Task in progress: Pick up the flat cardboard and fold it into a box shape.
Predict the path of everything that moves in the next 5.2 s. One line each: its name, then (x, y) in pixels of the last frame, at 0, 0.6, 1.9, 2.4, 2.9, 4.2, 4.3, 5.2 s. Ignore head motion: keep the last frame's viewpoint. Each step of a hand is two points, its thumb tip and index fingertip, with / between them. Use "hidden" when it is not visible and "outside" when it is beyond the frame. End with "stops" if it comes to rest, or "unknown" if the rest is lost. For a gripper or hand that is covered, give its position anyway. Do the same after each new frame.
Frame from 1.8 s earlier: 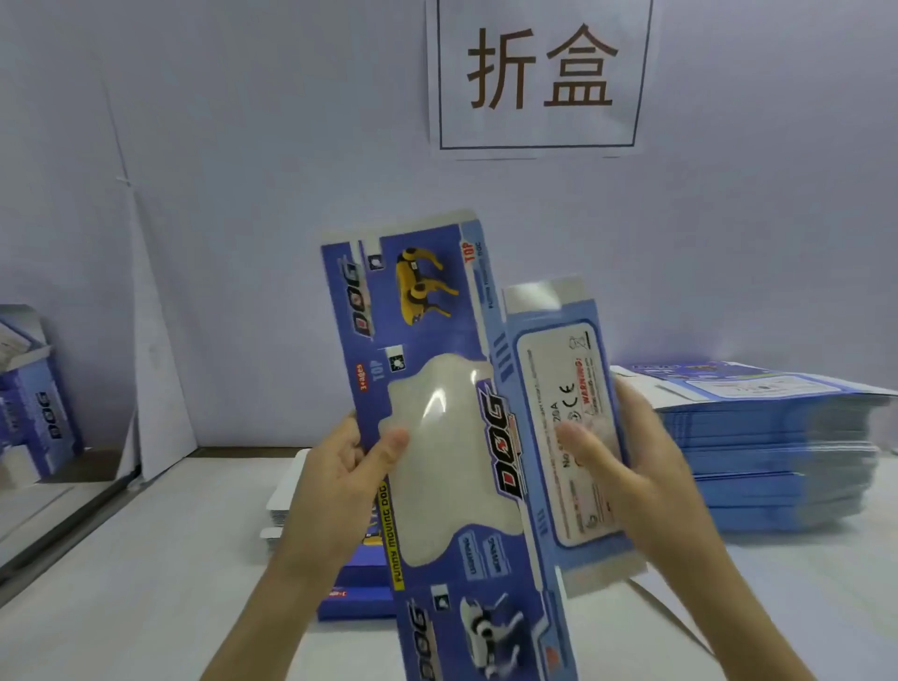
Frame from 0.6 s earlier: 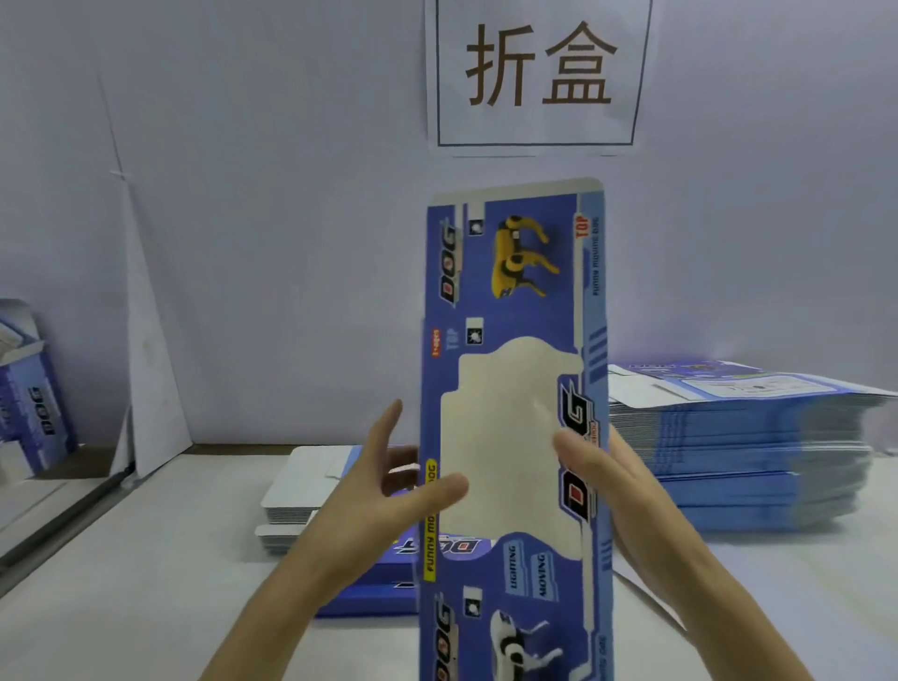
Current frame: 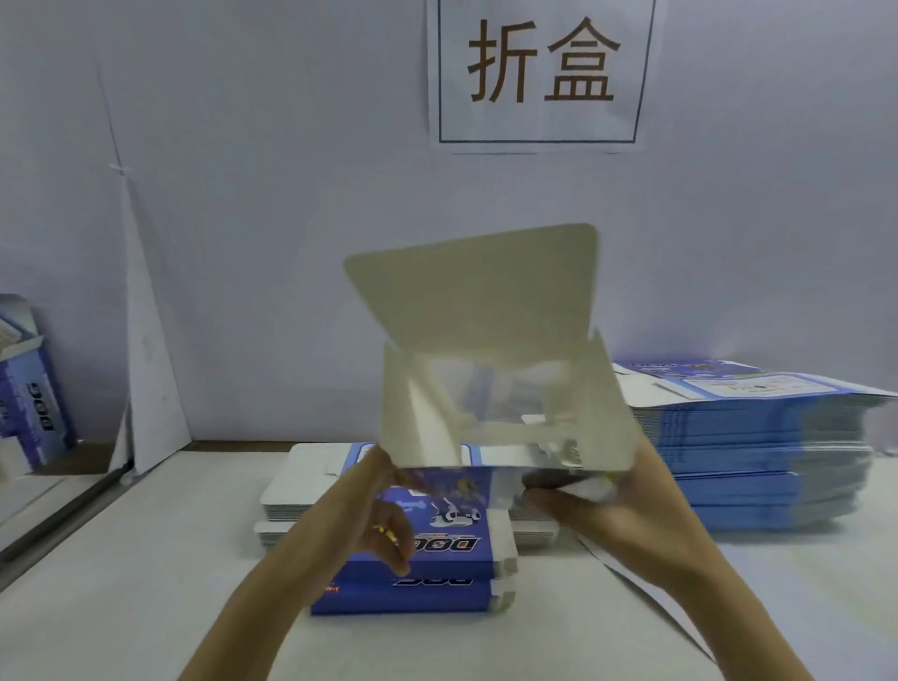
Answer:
blue robot dog toy box: (502, 414) (478, 484) (506, 545) (519, 547) (528, 553) (517, 553) (517, 557) (482, 459)
left hand: (415, 451)/(447, 481) (463, 504)/(431, 383) (473, 502)/(422, 379) (470, 490)/(427, 340) (468, 520)/(490, 387) (419, 465)/(404, 517) (410, 470)/(400, 520) (549, 542)/(429, 332)
right hand: (522, 505)/(541, 404) (542, 468)/(551, 345) (554, 458)/(569, 477) (567, 457)/(582, 483) (597, 479)/(592, 511) (597, 457)/(601, 498) (595, 455)/(624, 509) (693, 371)/(642, 355)

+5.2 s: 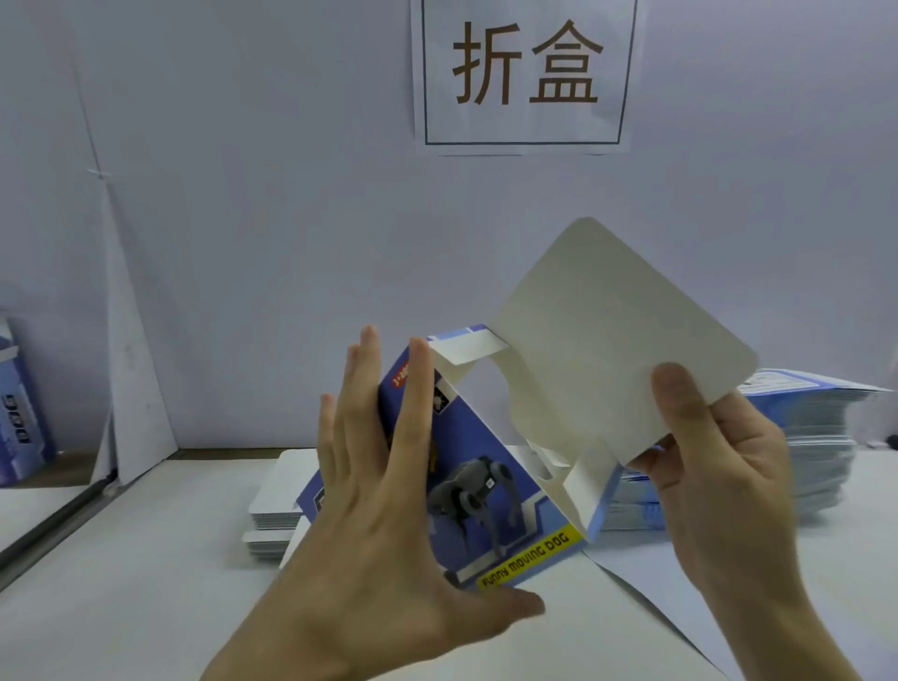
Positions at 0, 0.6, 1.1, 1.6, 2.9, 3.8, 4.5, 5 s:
blue robot dog toy box: (470, 463) (445, 456) (465, 491) (464, 497) (412, 502) (436, 498) (397, 498) (405, 506)
left hand: (538, 546)/(415, 336) (457, 485)/(378, 299) (514, 583)/(498, 432) (517, 602)/(501, 441) (524, 561)/(494, 465) (512, 590)/(481, 415) (520, 567)/(474, 427) (538, 569)/(482, 412)
right hand: (678, 371)/(628, 356) (558, 436)/(514, 431) (621, 393)/(630, 359) (637, 389)/(586, 380) (539, 415)/(503, 441) (569, 410)/(557, 441) (498, 461)/(464, 397) (502, 469)/(458, 409)

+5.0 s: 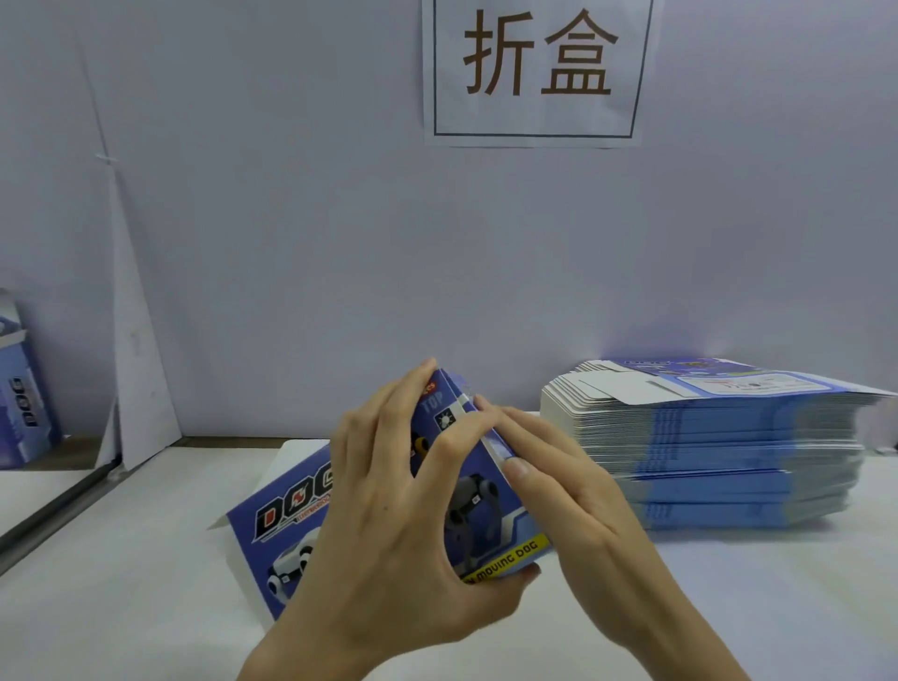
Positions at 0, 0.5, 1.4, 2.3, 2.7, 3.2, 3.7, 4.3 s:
blue robot dog toy box: (407, 498) (439, 490) (475, 557) (445, 528) (453, 447) (471, 454) (497, 439) (460, 477)
left hand: (539, 565)/(487, 405) (525, 475)/(408, 307) (414, 440)/(392, 437) (424, 445)/(397, 391) (404, 394)/(388, 390) (411, 433)/(394, 419) (406, 421)/(389, 376) (417, 445)/(408, 421)
right hand: (506, 464)/(462, 402) (544, 450)/(520, 398) (533, 465)/(532, 412) (545, 439)/(548, 376) (528, 475)/(503, 461) (531, 450)/(529, 452) (552, 477)/(554, 425) (469, 508)/(448, 516)

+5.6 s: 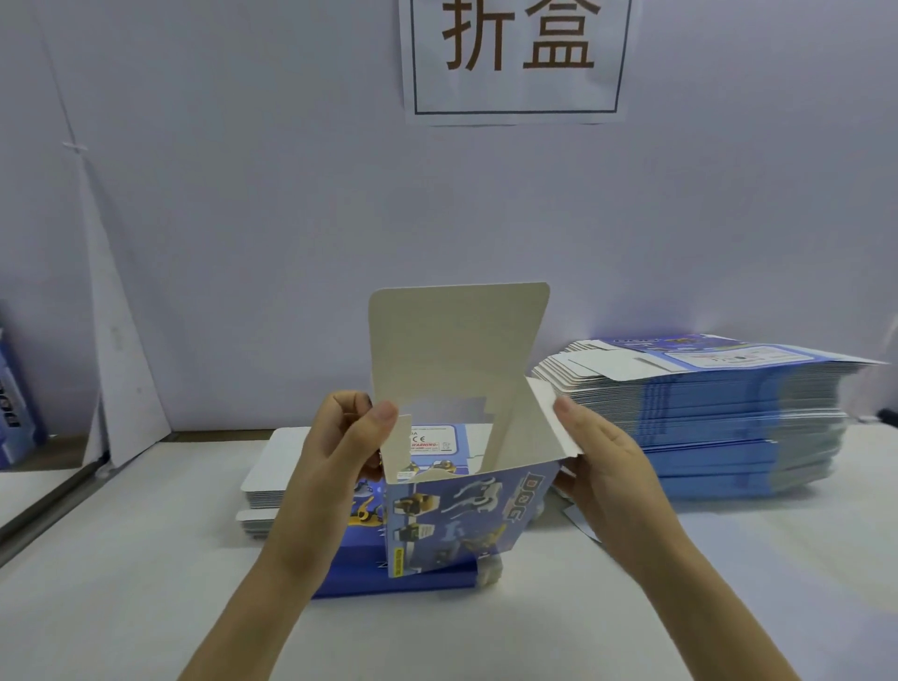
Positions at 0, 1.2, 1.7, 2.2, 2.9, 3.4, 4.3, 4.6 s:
blue robot dog toy box: (466, 470) (454, 467) (458, 467) (450, 463) (456, 456) (456, 471) (436, 472) (437, 480)
left hand: (385, 414)/(379, 423) (364, 411)/(394, 399) (362, 429)/(385, 452) (473, 477)/(386, 371) (488, 544)/(420, 363) (464, 555)/(422, 381) (466, 578)/(426, 376) (469, 588)/(443, 387)
right hand: (558, 408)/(523, 420) (509, 456)/(532, 396) (510, 442)/(539, 391) (529, 417)/(513, 403) (607, 383)/(590, 343) (567, 399)/(508, 410) (589, 400)/(620, 344) (584, 402)/(581, 354)

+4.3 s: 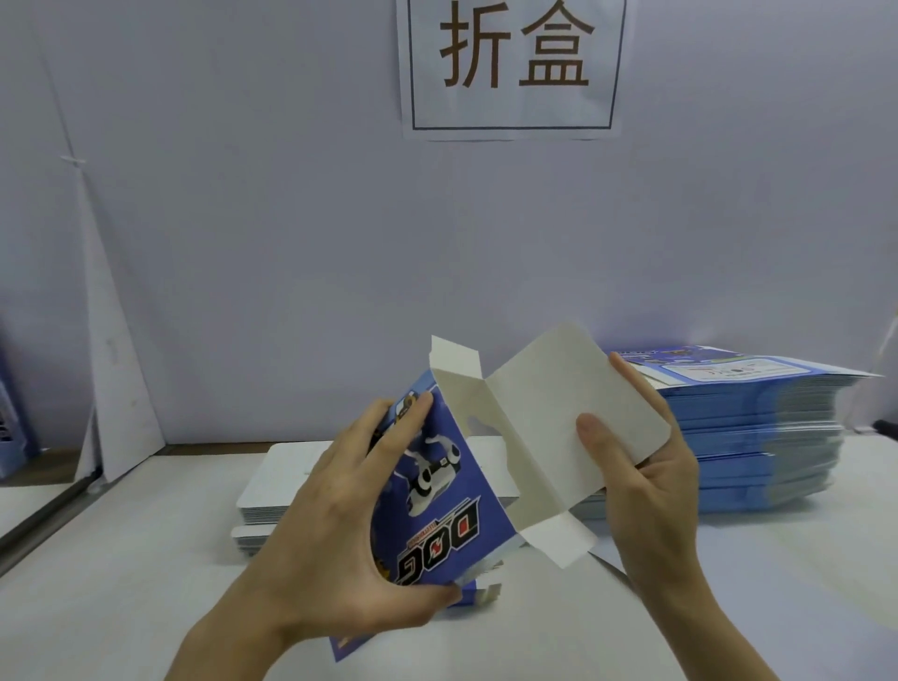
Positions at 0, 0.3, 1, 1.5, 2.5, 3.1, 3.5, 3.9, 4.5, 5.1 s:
blue robot dog toy box: (435, 491) (437, 499) (442, 499) (427, 492) (410, 468) (468, 439) stops
left hand: (466, 602)/(426, 395) (468, 611)/(443, 405) (486, 589)/(458, 410) (466, 572)/(441, 401) (454, 557)/(395, 369) (420, 444)/(394, 379) (431, 457)/(436, 462) (426, 455)/(423, 416) (426, 449)/(431, 457) (429, 455)/(431, 445)
right hand: (588, 416)/(618, 360) (583, 419)/(580, 371) (595, 406)/(584, 365) (586, 411)/(553, 402) (601, 392)/(578, 371) (497, 476)/(503, 386) (498, 468)/(500, 400) (494, 469)/(496, 407) (501, 462)/(501, 402) (497, 463)/(496, 394)

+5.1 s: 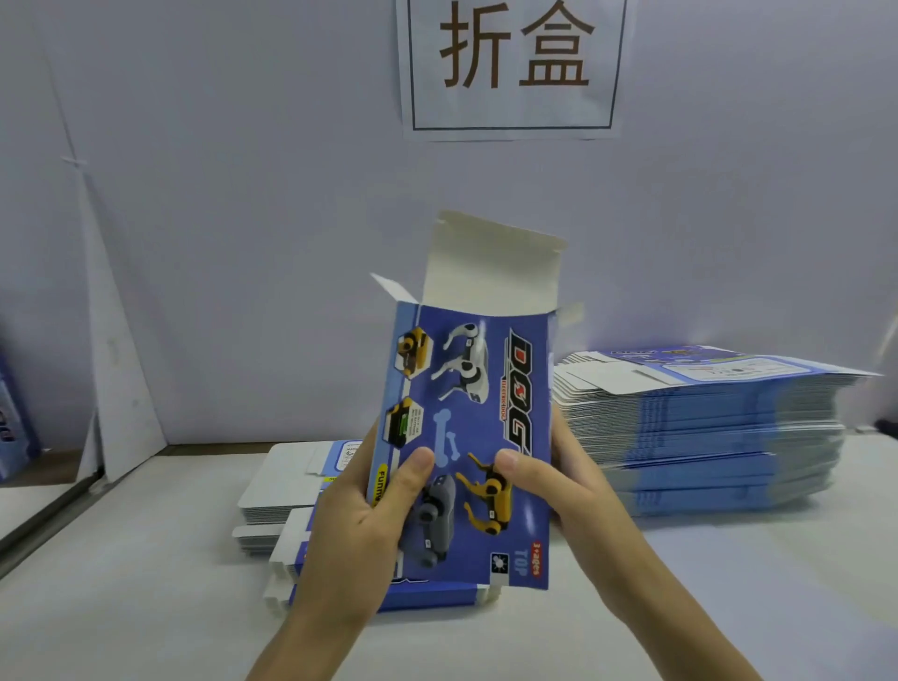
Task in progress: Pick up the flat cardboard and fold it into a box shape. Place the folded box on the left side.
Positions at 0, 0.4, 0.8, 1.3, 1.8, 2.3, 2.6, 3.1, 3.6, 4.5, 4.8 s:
blue robot dog toy box: (463, 442) (441, 431) (430, 402) (452, 439) (465, 447) (473, 439) (441, 440) (247, 330) outside hidden hidden
flat blue robot dog toy box: (387, 505) (387, 505) (387, 505) (387, 505) (387, 505) (387, 505) (387, 505) (387, 505) (387, 505) (390, 505) (380, 386)
left hand: (429, 455)/(432, 445) (398, 438)/(422, 456) (476, 479)/(433, 396) (393, 476)/(403, 401) (429, 462)/(407, 416) (418, 535)/(407, 518) (409, 441)/(387, 407) (189, 418)/(191, 401) (371, 496)/(364, 445) (380, 527)/(394, 516) (316, 442)/(325, 426)
right hand: (497, 463)/(496, 394) (495, 497)/(508, 378) (439, 494)/(506, 383) (526, 464)/(513, 378) (515, 463)/(510, 385) (479, 538)/(484, 520) (489, 515)/(482, 409) (497, 464)/(491, 425) (465, 509)/(459, 478) (531, 468)/(518, 442) (540, 455)/(547, 398)

